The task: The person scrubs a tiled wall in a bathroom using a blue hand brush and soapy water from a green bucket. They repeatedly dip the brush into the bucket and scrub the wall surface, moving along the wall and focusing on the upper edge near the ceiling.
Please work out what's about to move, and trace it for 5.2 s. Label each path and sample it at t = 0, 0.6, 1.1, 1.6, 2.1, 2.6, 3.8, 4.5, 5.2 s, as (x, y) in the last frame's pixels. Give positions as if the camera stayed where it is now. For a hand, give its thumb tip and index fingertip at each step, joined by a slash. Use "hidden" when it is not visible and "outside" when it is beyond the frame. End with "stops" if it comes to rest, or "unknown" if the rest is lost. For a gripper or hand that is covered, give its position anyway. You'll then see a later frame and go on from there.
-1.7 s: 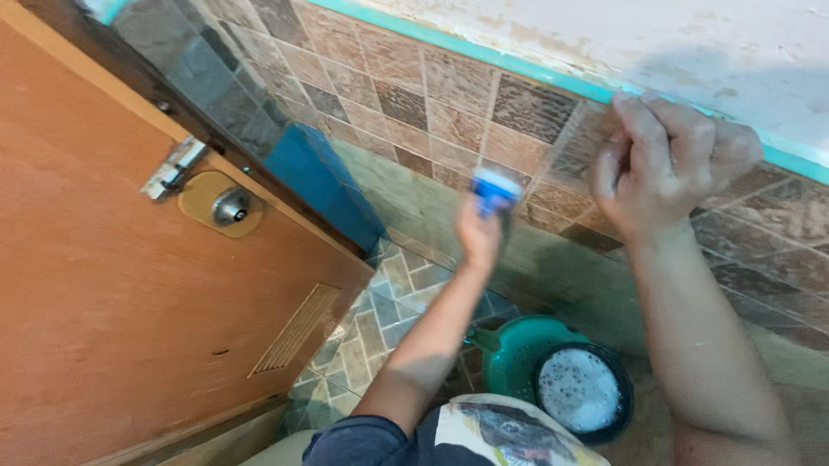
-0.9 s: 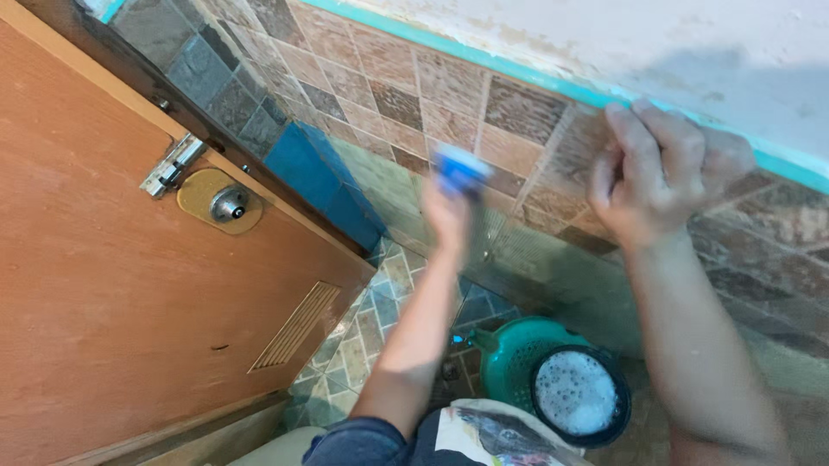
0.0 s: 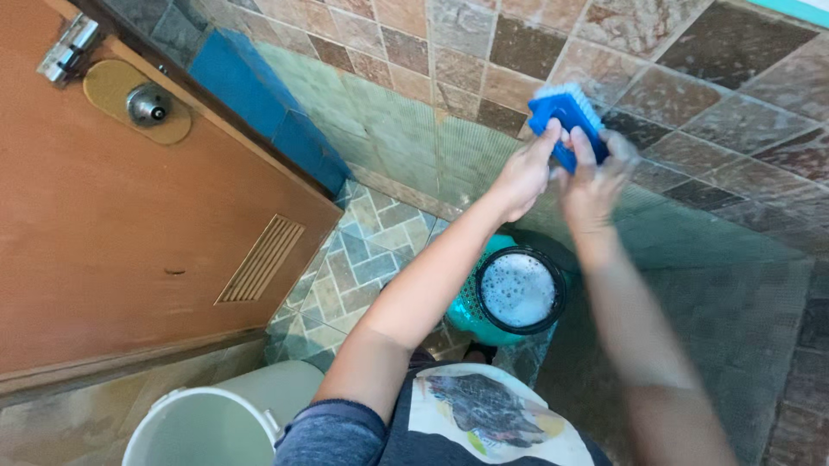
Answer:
blue scrub brush: (567, 124) (461, 111) (434, 108) (502, 147) (589, 176) (695, 41) (483, 118) (470, 53) outside
left hand: (550, 126)/(566, 132) (393, 169)/(401, 162) (389, 194)/(398, 184) (420, 188)/(428, 177) (425, 191)/(433, 181) (444, 191)/(451, 180) (435, 188)/(443, 178) (428, 157)/(438, 148) (411, 139)/(422, 131)
right hand: (569, 151)/(582, 131) (470, 129)/(474, 120) (455, 122)/(445, 112) (510, 156)/(508, 149) (583, 183)/(578, 168) (664, 79)/(683, 53) (493, 123)/(480, 109) (476, 73)/(475, 57) (444, 30)/(421, 7)

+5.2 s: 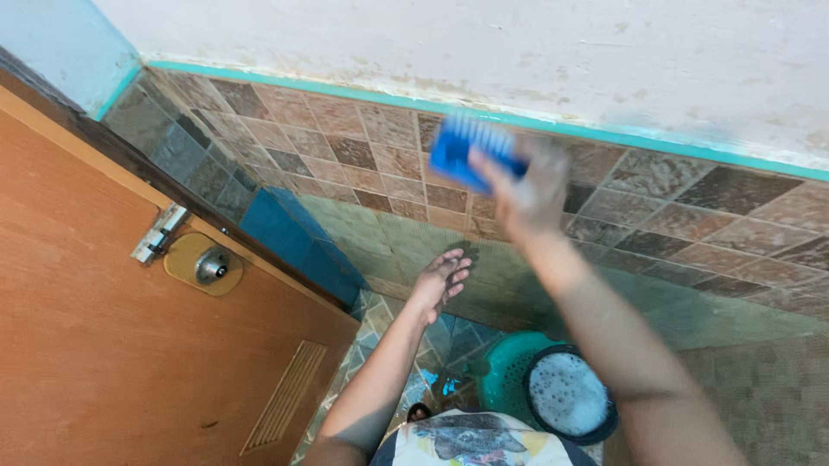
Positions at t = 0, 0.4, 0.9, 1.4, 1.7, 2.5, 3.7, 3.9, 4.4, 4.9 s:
blue scrub brush: (475, 154) (447, 145) (405, 159) (384, 191) (353, 164) (411, 198) outside (732, 165) (795, 192) (394, 116)
left hand: (453, 262)/(460, 252) (431, 261)/(438, 252) (409, 257)/(416, 249) (385, 259)/(392, 251) (383, 256)/(389, 248) (398, 264)/(405, 256) (716, 222)/(701, 175) (625, 204)/(579, 156) (565, 220)/(523, 176) (385, 225)/(329, 190)
right hand: (494, 188)/(478, 177) (463, 177)/(461, 170) (423, 179)/(403, 169) (401, 203)/(384, 198) (366, 180)/(362, 171) (426, 209)/(421, 202) outside (724, 197)/(718, 186) (759, 202)/(778, 206) (351, 122)/(355, 123)

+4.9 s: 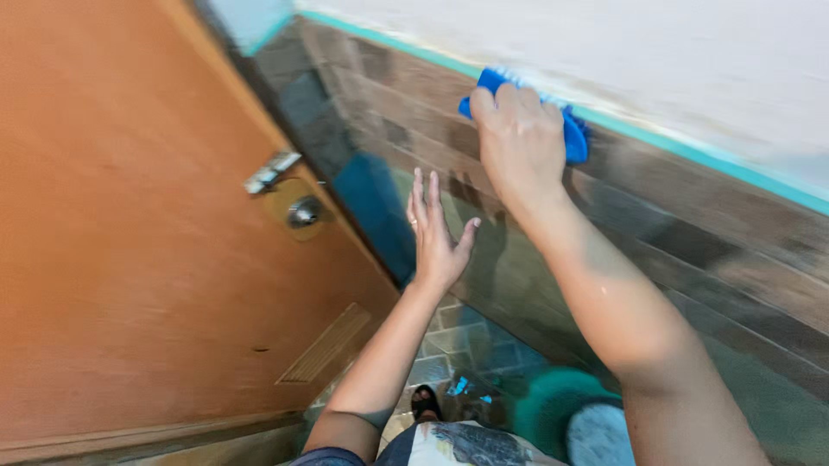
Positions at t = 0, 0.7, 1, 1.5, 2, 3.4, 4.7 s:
blue scrub brush: (528, 114) (381, 95) (376, 122) (333, 99) (314, 86) (313, 104) (322, 69)
left hand: (475, 222)/(433, 173) (345, 199)/(308, 163) (331, 190)/(294, 154) (325, 190)/(291, 154) (323, 189)/(290, 151) (321, 175)/(294, 137) (320, 182)/(301, 141)
right hand: (481, 111)/(485, 113) (353, 112)/(349, 101) (351, 128)/(347, 115) (321, 104)/(345, 83) (303, 97)/(327, 73) (298, 112)/(317, 86) (311, 84)/(337, 63)

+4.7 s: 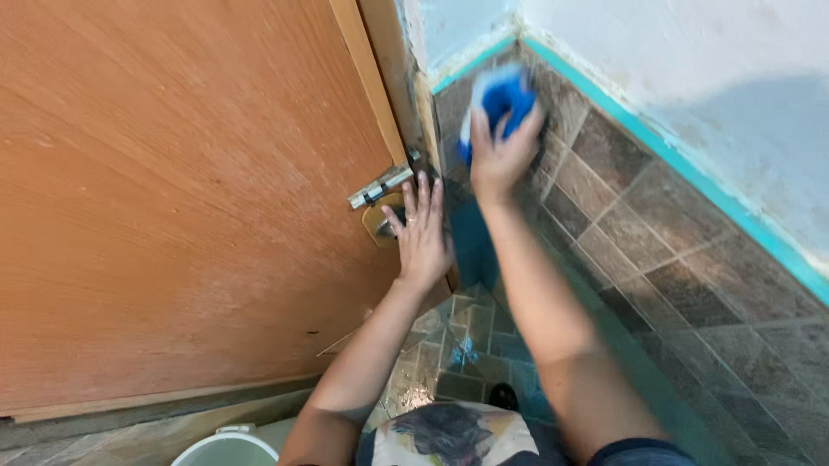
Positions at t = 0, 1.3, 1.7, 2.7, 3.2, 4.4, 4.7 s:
blue scrub brush: (500, 106) outside outside (788, 388) (662, 201) (516, 89) (596, 154)
left hand: (440, 233)/(436, 183) outside outside (625, 456)/(625, 399) (581, 300)/(574, 253) (537, 85)/(523, 93) (594, 152)/(592, 152)
right hand: (479, 123)/(522, 102) outside outside (751, 432)/(756, 410) (640, 271)/(643, 239) (546, 277)/(551, 269) (575, 272)/(580, 264)

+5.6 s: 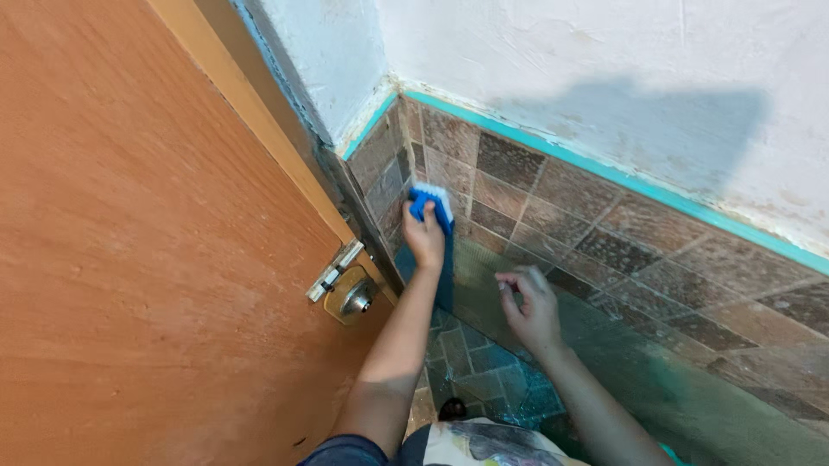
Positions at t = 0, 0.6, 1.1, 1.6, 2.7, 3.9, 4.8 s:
blue scrub brush: (431, 206) (434, 216) (442, 206) (467, 202) (522, 208) (586, 299) (437, 160)
left hand: (431, 190)/(426, 198) (437, 204)/(432, 210) (447, 193)/(442, 194) (473, 197)/(459, 203) (528, 214)/(509, 217) (577, 311)/(568, 301) (443, 165)/(433, 173)
right hand: (503, 284)/(502, 277) (490, 267)/(489, 260) (502, 282)/(501, 274) (513, 286)/(511, 277) (537, 327)/(535, 320) (602, 362)/(606, 354) (555, 323)/(555, 316)

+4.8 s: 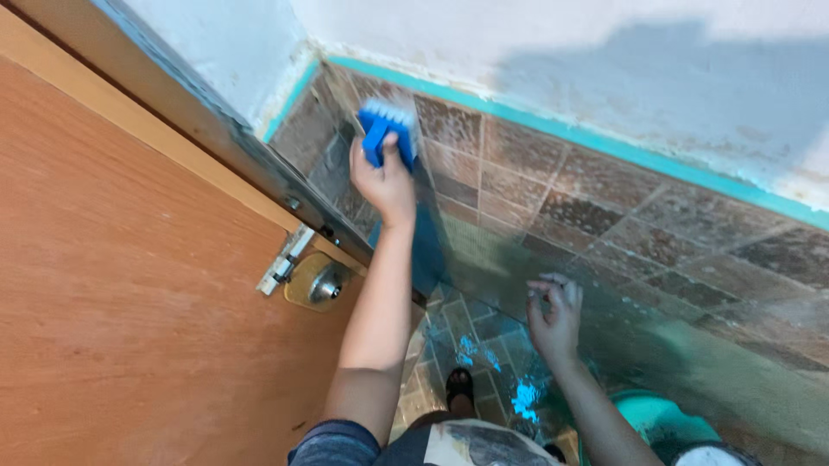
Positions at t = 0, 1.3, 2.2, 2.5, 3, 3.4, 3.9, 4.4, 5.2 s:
blue scrub brush: (387, 132) (367, 73) (432, 202) (461, 153) (820, 269) outside outside outside outside
left hand: (393, 136)/(386, 147) (378, 97)/(364, 106) (434, 193)/(431, 194) (468, 163)/(463, 164) (799, 341)/(786, 306) (770, 362)/(783, 323) (789, 346)/outside outside outside
right hand: (534, 293)/(534, 286) (465, 273)/(465, 267) (502, 297)/(501, 290) (536, 299)/(538, 287) (756, 293)/outside outside outside outside outside

